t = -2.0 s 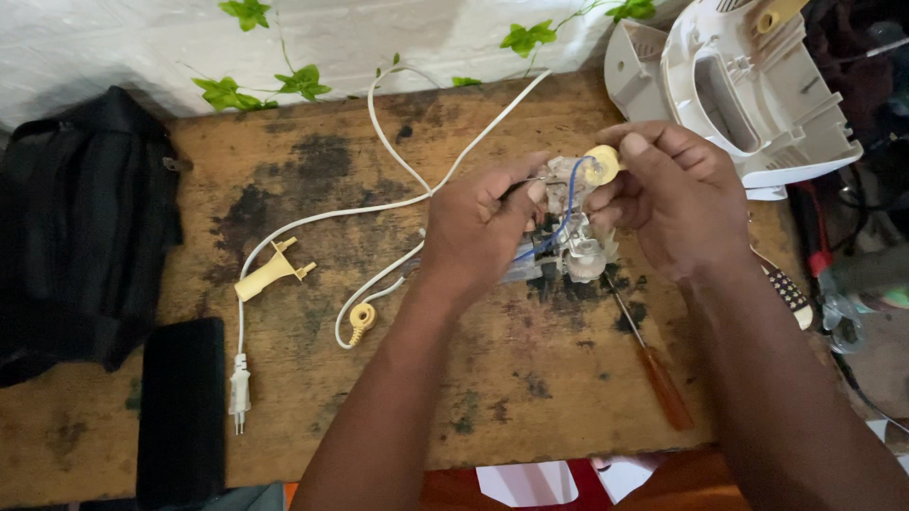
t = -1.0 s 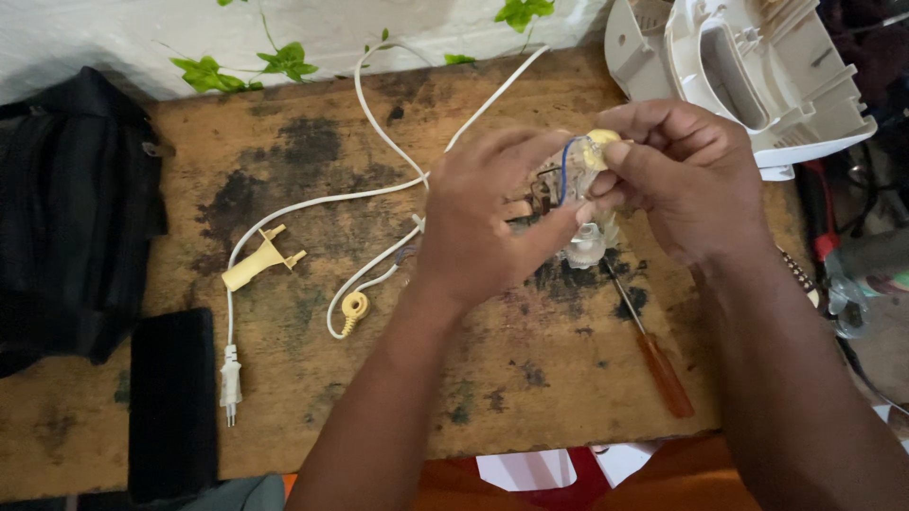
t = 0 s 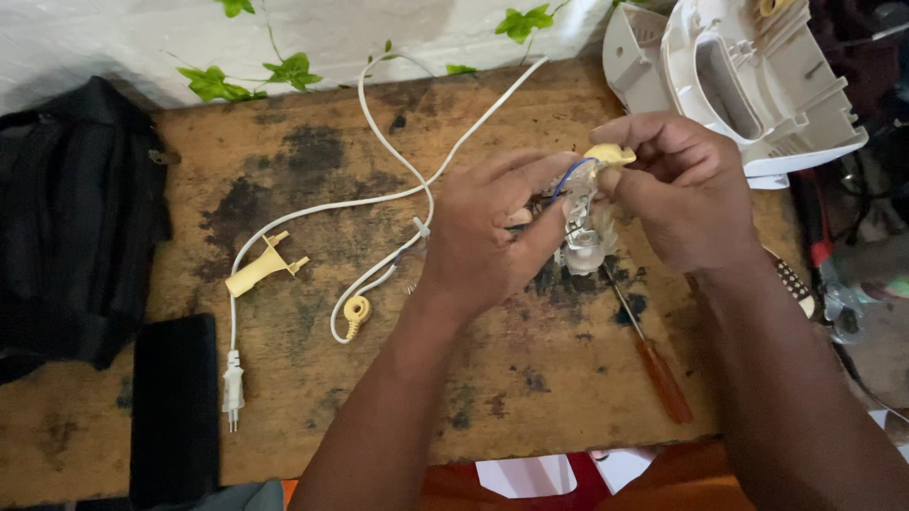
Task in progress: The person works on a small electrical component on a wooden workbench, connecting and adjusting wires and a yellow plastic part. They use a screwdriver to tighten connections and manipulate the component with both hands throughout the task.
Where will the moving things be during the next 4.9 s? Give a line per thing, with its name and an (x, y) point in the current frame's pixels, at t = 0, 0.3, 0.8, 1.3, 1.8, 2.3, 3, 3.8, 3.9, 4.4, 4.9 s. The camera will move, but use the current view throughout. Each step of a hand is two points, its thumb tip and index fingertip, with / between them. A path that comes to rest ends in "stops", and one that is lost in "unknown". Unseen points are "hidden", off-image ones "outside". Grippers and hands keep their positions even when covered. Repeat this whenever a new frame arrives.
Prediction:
wired switch assembly with yellow knob: (592, 170) (589, 174) (568, 157) (557, 161) (545, 156) stops
long screwdriver with orange handle: (633, 322) (633, 322) (633, 322) (636, 321) (712, 346) (711, 346) (684, 340) (666, 338) (665, 341) (646, 342) (642, 336)
left hand: (565, 201)/(573, 158) (573, 200)/(578, 149) (559, 176)/(551, 128) (551, 176)/(547, 143) (541, 172)/(533, 122) (548, 169)/(547, 134) (552, 177)/(548, 137) (550, 185)/(545, 146) (551, 185)/(545, 147) (549, 186)/(537, 149) (545, 182)/(538, 125)
right hand: (599, 173)/(597, 137) (597, 172)/(591, 141) (601, 177)/(597, 137) (641, 377)/(651, 340) (761, 402)/(745, 360) (785, 438)/(779, 436) (732, 432)/(717, 382) (736, 437)/(695, 374) (742, 433)/(694, 379) (696, 433)/(688, 383) (686, 433)/(673, 382)

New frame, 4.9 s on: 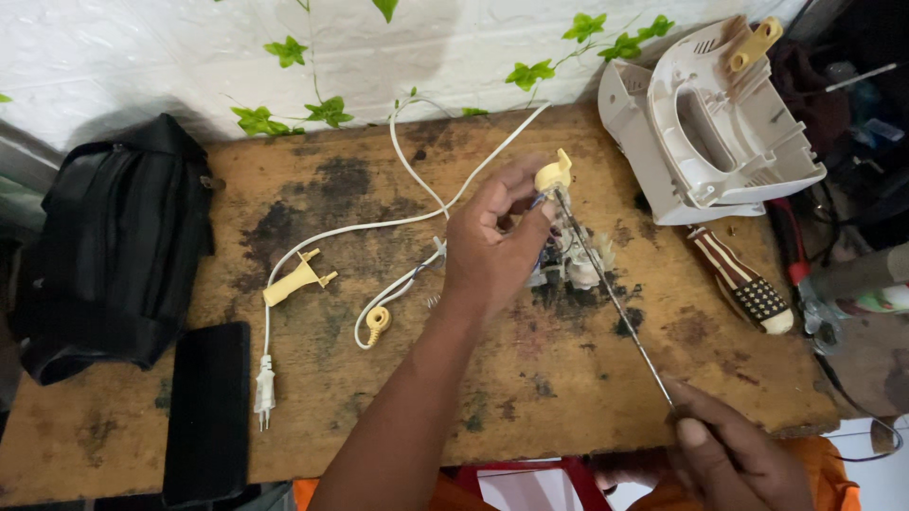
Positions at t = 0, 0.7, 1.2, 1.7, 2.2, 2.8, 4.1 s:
long screwdriver with orange handle: (639, 345) (678, 349) (681, 344) (664, 348) (688, 321) (680, 306) (674, 303)
left hand: (551, 204)/(544, 157) (556, 205)/(546, 158) (551, 209)/(545, 160) (555, 209)/(549, 164) (550, 203)/(553, 168) (546, 191)/(547, 171) (532, 190)/(543, 167)
right hand: (681, 432)/(669, 387) (730, 451)/(730, 406) (739, 430)/(731, 401) (682, 417)/(673, 392) (720, 388)/(716, 364) (704, 355)/(705, 329) (693, 347)/(707, 323)

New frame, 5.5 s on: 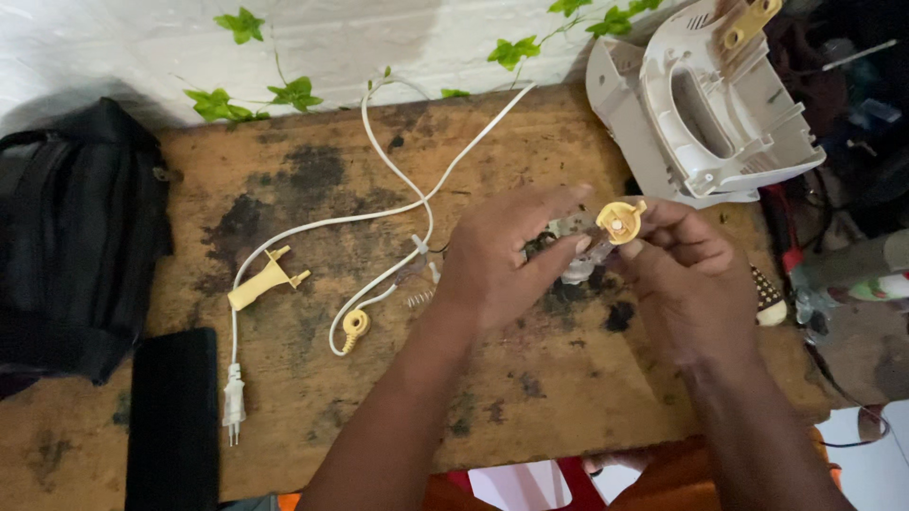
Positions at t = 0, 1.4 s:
wired switch assembly with yellow knob: (608, 234) (569, 184)
left hand: (578, 237)/(585, 193) (544, 254)/(551, 149)
right hand: (622, 244)/(626, 212) (611, 223)/(605, 184)

